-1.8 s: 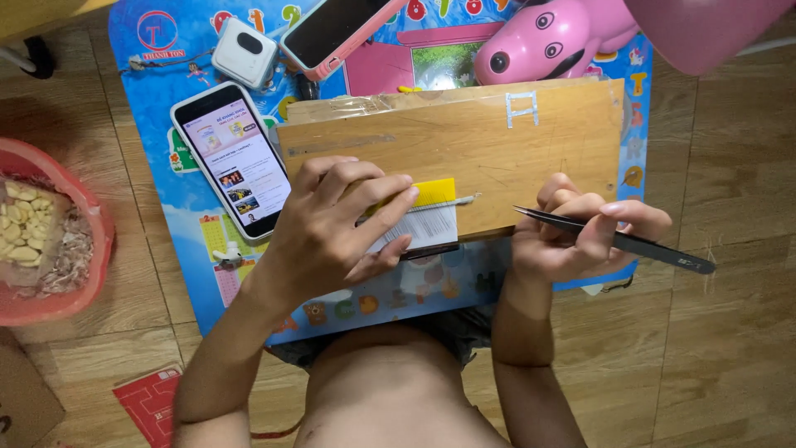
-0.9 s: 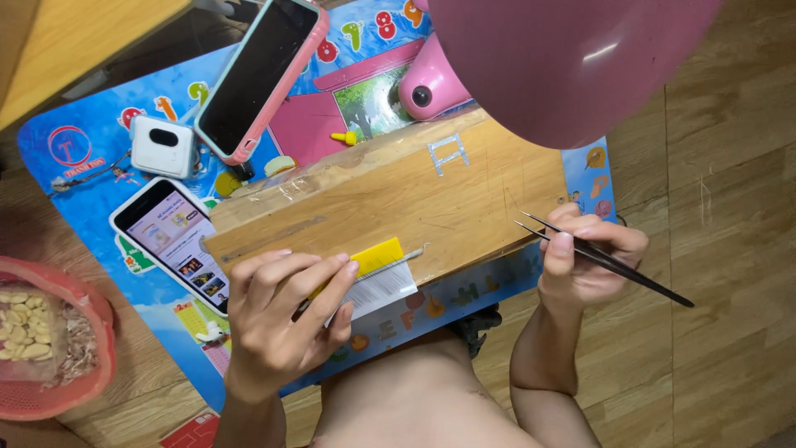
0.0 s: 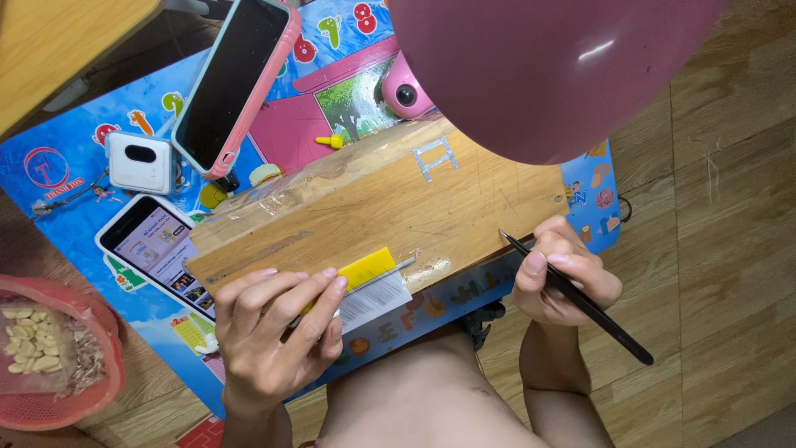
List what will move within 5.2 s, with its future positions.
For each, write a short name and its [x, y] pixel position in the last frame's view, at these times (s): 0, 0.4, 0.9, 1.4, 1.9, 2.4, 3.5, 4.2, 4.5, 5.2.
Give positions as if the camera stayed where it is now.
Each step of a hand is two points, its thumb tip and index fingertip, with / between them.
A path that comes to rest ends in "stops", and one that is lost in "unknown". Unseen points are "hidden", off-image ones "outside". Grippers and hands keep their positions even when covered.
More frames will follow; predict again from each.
black tweezers: [576, 297] [565, 293] [588, 282] [592, 280] [575, 289] [587, 283] [622, 279] [556, 252] [564, 257] [593, 221]
right hand: [536, 257]/[561, 262] [518, 261]/[545, 260] [547, 243]/[575, 245] [552, 239]/[580, 235] [534, 245]/[558, 250] [546, 240]/[573, 239] [582, 230]/[615, 226] [511, 206]/[538, 205] [515, 213]/[541, 208] [560, 213]/[518, 204]

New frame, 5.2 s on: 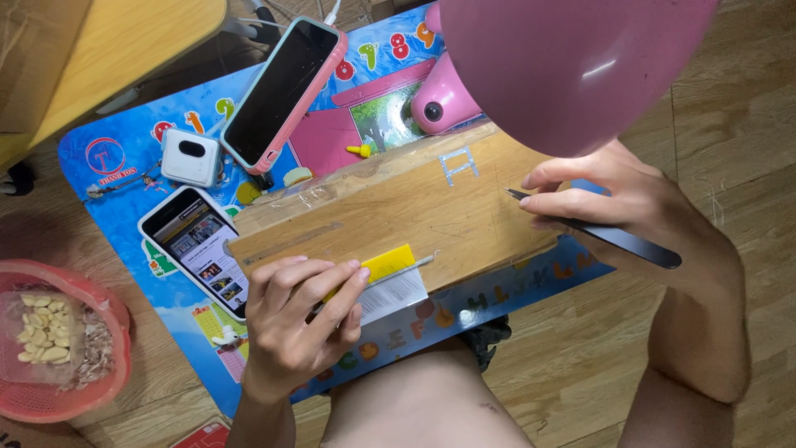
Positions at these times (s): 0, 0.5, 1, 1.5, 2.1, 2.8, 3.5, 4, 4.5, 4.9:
black tweezers: [595, 228] [573, 217] [568, 207] [569, 198] [570, 196] [603, 181] [593, 175] [617, 188] [607, 245] [600, 246]
right hand: [565, 219]/[527, 212] [589, 193]/[526, 211] [583, 203]/[519, 206] [520, 200]/[521, 204] [508, 193]/[512, 197] [543, 169]/[548, 164] [538, 171]/[541, 175] [545, 185]/[549, 182] [540, 241]/[546, 235] [533, 234]/[542, 228]

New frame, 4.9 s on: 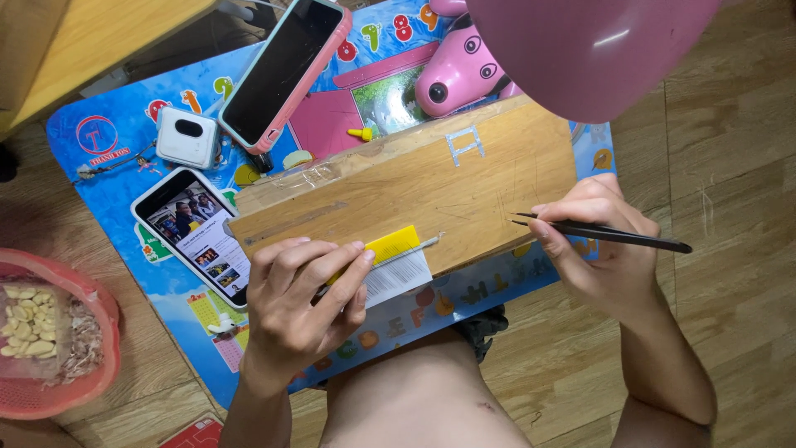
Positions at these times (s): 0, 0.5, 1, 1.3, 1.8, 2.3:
black tweezers: [602, 233] [575, 248] [581, 245] [585, 243] stops
right hand: [534, 222]/[544, 216] [518, 219]/[527, 218] [521, 217]/[533, 213] [523, 216]/[535, 213] [530, 213]/[539, 212] [527, 211]/[534, 208]

